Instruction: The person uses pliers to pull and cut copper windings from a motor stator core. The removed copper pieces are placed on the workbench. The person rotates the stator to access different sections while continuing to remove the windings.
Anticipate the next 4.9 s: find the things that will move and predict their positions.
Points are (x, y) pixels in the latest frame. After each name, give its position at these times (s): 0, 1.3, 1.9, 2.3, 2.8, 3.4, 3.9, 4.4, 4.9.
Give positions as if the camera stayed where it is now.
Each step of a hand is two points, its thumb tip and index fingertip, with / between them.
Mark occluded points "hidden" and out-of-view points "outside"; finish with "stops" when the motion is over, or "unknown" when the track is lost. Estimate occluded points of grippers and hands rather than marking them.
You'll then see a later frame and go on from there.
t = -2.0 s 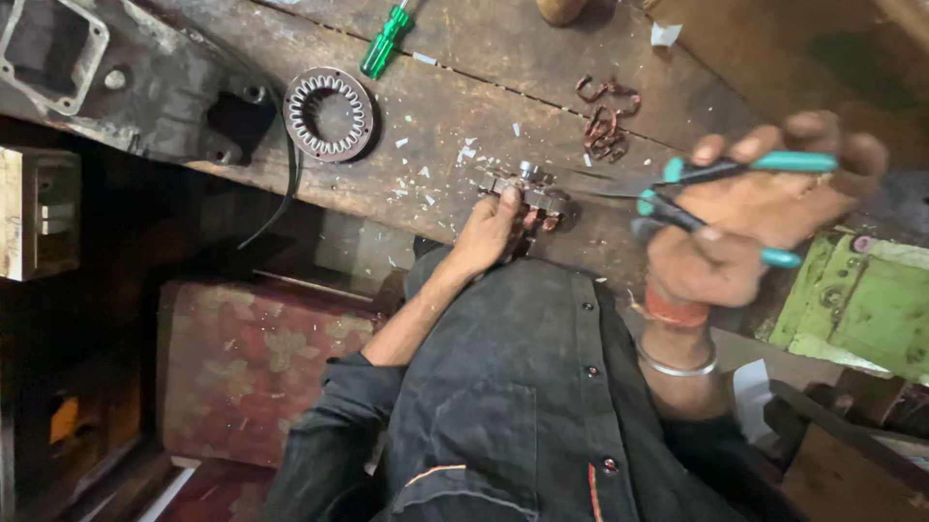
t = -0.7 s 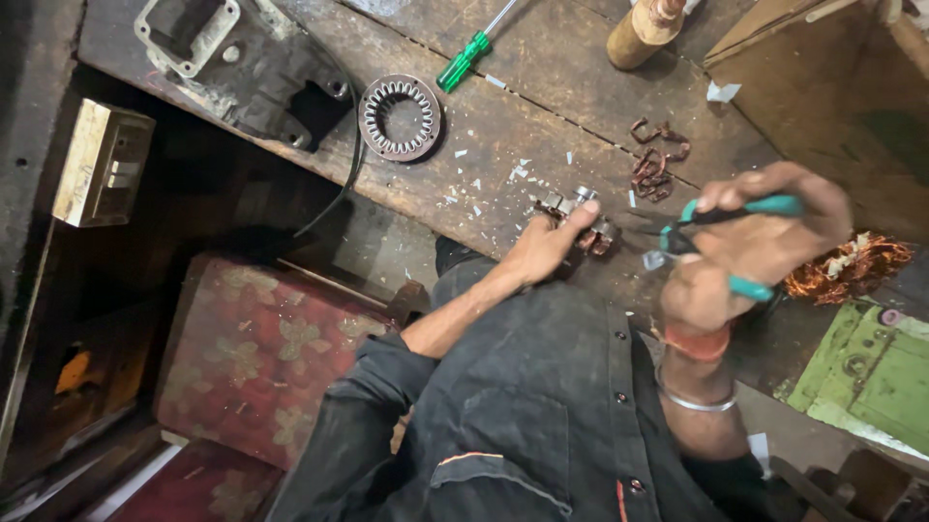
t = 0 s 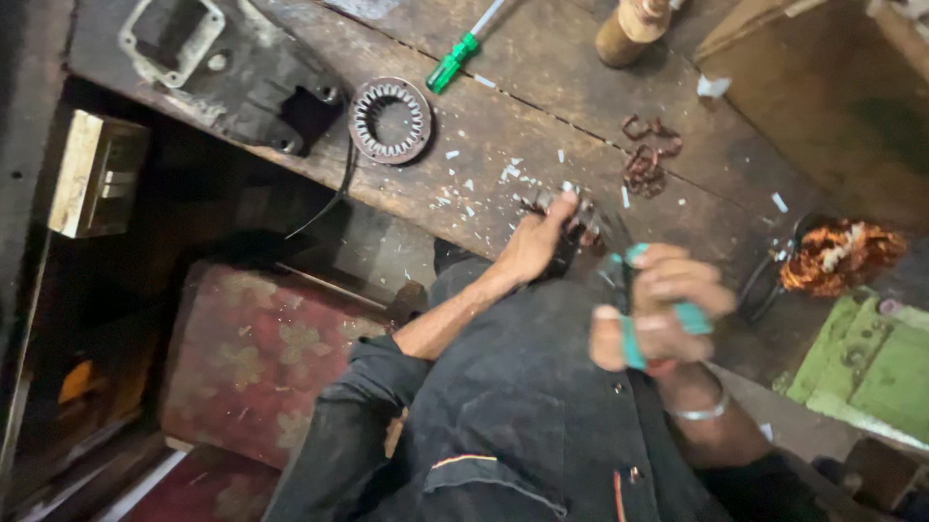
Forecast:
teal-handled long-nose pliers: (636, 283) (740, 213) (698, 229) (615, 270) (602, 267) (701, 217) (733, 177) (602, 225) (610, 220)
stator core with shaft and copper windings: (566, 215) (561, 208) (543, 218) (543, 204) (550, 193) (574, 225) (560, 216) stops
left hand: (563, 195)/(574, 232) (575, 213)/(582, 238) (543, 230)/(551, 255) (551, 205)/(551, 240) (559, 198)/(556, 235) (587, 241)/(581, 247) (558, 210)/(569, 252) (488, 218)/(500, 212) (200, 59)/outside
right hand: (596, 305)/(638, 338) (808, 233)/(876, 177) (730, 260)/(814, 175) (592, 293)/(614, 292) (561, 297)/(548, 307) (755, 213)/(749, 201) (751, 178)/(796, 116) (554, 237)/(571, 204) (560, 235)/(578, 207)

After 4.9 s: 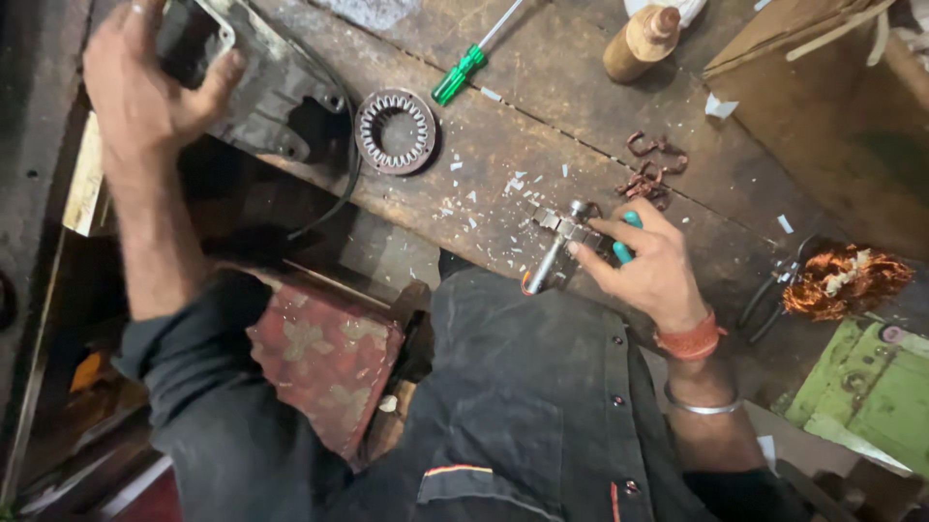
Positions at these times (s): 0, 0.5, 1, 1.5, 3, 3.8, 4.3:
teal-handled long-nose pliers: (624, 236) (628, 241) (638, 230) (781, 292) (755, 251) (776, 257) (790, 221)
stator core with shaft and copper windings: (569, 231) (569, 231) (569, 216) (561, 237) (603, 242) (604, 254) (578, 237)
grey metal motor housing: (247, 75) (258, 39) (257, 20) stops
left hand: (219, 67)/outside outside (598, 275)/(564, 241) (551, 257)/(547, 260) (594, 234)/(601, 267) (613, 310)/(593, 256) (585, 270)/(572, 260)
right hand: (574, 249)/(592, 222) (572, 250)/(593, 224) (599, 233)/(609, 204) (843, 304)/(925, 292) (767, 309)/(828, 241) (857, 253)/(885, 230) (854, 228)/outside

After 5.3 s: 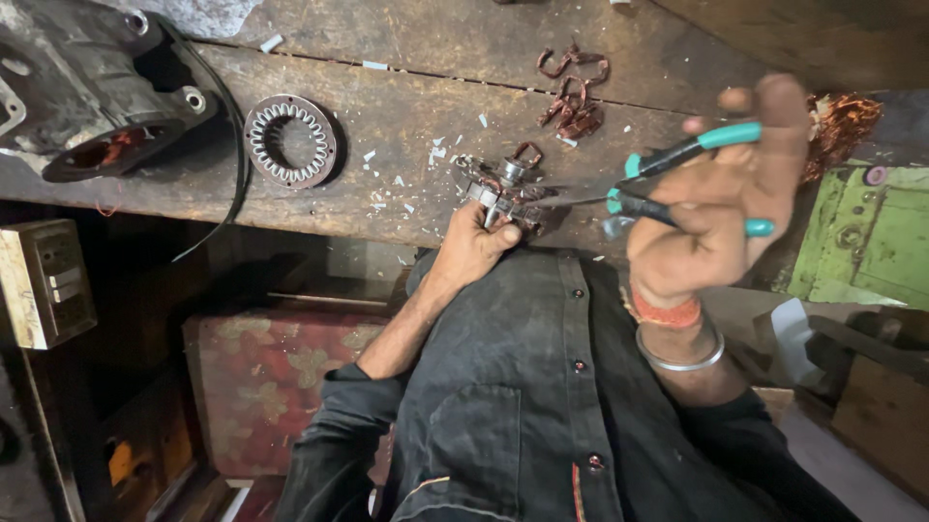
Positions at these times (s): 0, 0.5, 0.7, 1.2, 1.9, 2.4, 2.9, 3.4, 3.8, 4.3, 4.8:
teal-handled long-nose pliers: (646, 188) (634, 197) (597, 249) (622, 214) (662, 96) (642, 190) (564, 280) (559, 291) (614, 241) (619, 253) (607, 241)
stator core with shaft and copper windings: (502, 194) (525, 190) (528, 179) (509, 178) (505, 193) (499, 193) (498, 190) stops
left hand: (516, 233)/(514, 219) (539, 209)/(530, 206) (537, 198)/(530, 194) (525, 211)/(527, 176) (519, 221)/(521, 211) (516, 231)/(497, 233) (508, 217)/(509, 222) (517, 224)/(523, 196) (515, 214)/(516, 223) (504, 211)/(501, 226) (510, 214)/(512, 220)
right hand: (709, 201)/(739, 112) (638, 217)/(653, 170) (563, 258)/(591, 231) (589, 248)/(625, 239) (718, 74)/(733, 32) (707, 204)/(753, 134) (559, 343)/(593, 305) (540, 340)/(557, 370) (632, 276)/(720, 244) (633, 298)/(727, 270) (614, 277)/(660, 261)

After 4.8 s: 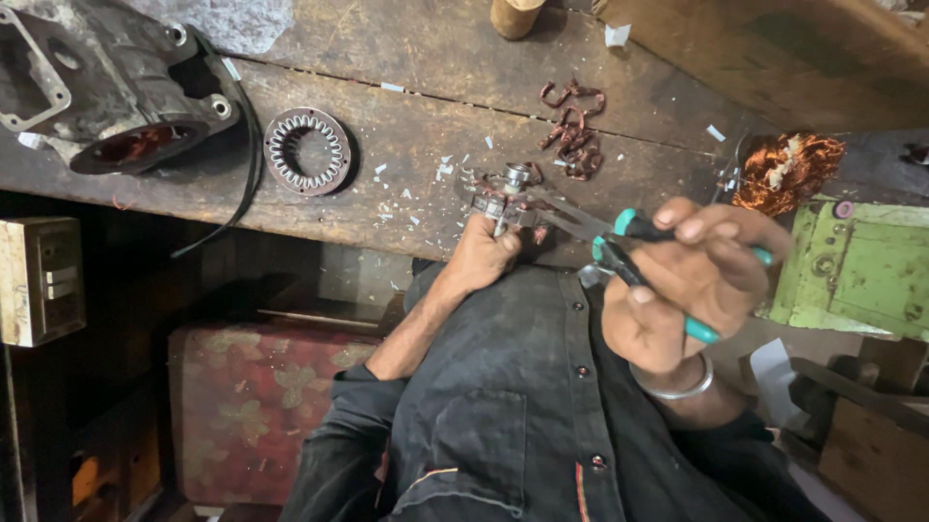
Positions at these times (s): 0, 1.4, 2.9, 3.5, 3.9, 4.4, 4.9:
teal-handled long-nose pliers: (627, 244) (736, 135) (616, 238) (785, 134) (727, 146) (691, 259) (629, 248)
stator core with shaft and copper windings: (507, 200) (515, 212) (496, 192) (506, 209) (483, 190) (484, 200) (512, 187)
black-handled cutting pliers: (729, 183) (729, 183) (729, 183) (729, 183) (729, 183) (729, 183) (756, 204)
left hand: (519, 229)/(520, 236) (534, 251)/(525, 237) (516, 220)/(521, 208) (518, 246)/(511, 232) (503, 217)/(489, 232) (505, 222)/(460, 224) (521, 203)/(499, 210)
right hand: (630, 280)/(679, 260) (781, 116)/(810, 74) (583, 290)/(603, 271) (875, 155)/(874, 97) (764, 147)/(829, 98) (719, 279)/(722, 279) (700, 230)/(729, 225)

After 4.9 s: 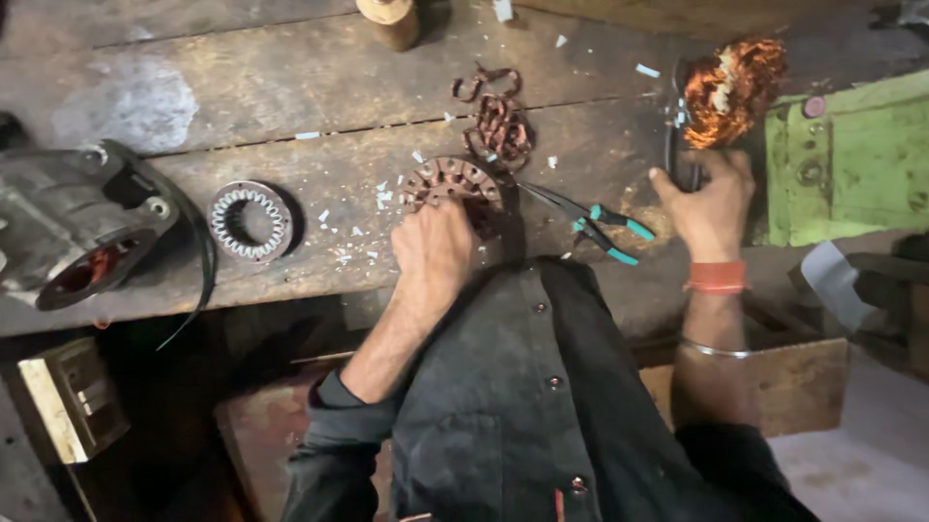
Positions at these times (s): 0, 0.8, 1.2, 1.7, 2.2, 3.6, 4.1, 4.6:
stator core with shaft and copper windings: (451, 196) (475, 167) (459, 179) (445, 185) (442, 192) (438, 198) (419, 204) (412, 209)
black-handled cutting pliers: (679, 142) (647, 142) (546, 223) (506, 208) (512, 203) (473, 232) (486, 206) (466, 217)
left hand: (463, 209)/(448, 221) (467, 173)/(450, 138) (455, 184)/(459, 137) (448, 194)/(437, 156) (455, 196)/(444, 159) (403, 183)/(403, 175) (375, 192)/(381, 192) (404, 197)/(386, 200)
right hand: (659, 174)/(687, 160) (649, 173)/(643, 163) (602, 268)/(547, 246) (576, 234)/(507, 235) (578, 228)/(498, 223) (510, 257)/(493, 258) (526, 251)/(506, 228) (529, 230)/(473, 236)

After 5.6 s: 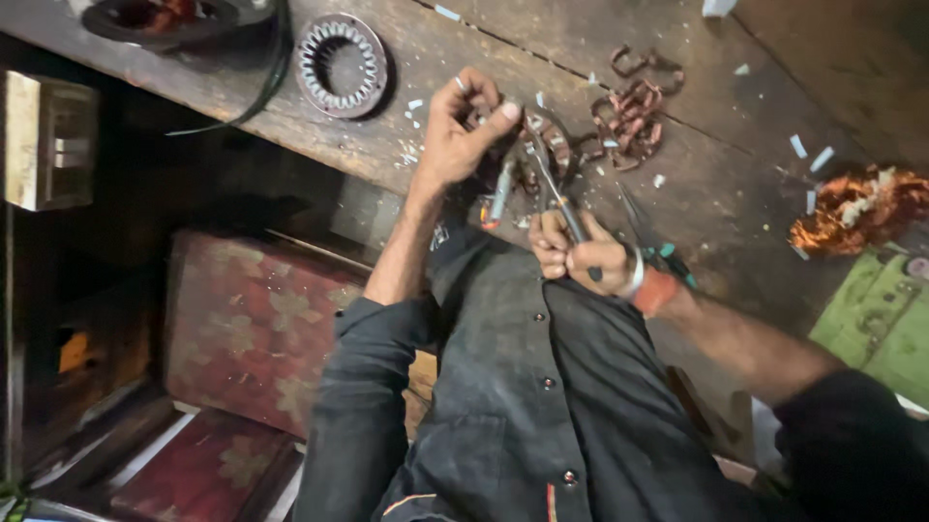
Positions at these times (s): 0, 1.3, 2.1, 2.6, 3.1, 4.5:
stator core with shaft and copper windings: (523, 148) (501, 139) (509, 155) (513, 161) (508, 147) (506, 153)
black-handled cutting pliers: (559, 200) (572, 203) (567, 207) (565, 204) (531, 188) (566, 204)
left hand: (518, 109)/(497, 106) (488, 110)/(470, 119) (510, 125)/(483, 125) (514, 128)/(482, 133) (471, 117)/(453, 130) (516, 131)/(507, 122)
right hand: (580, 263)/(563, 237) (604, 265)/(540, 231) (593, 264)/(552, 260) (589, 256)/(556, 217) (553, 233)/(539, 214) (593, 255)/(544, 221)

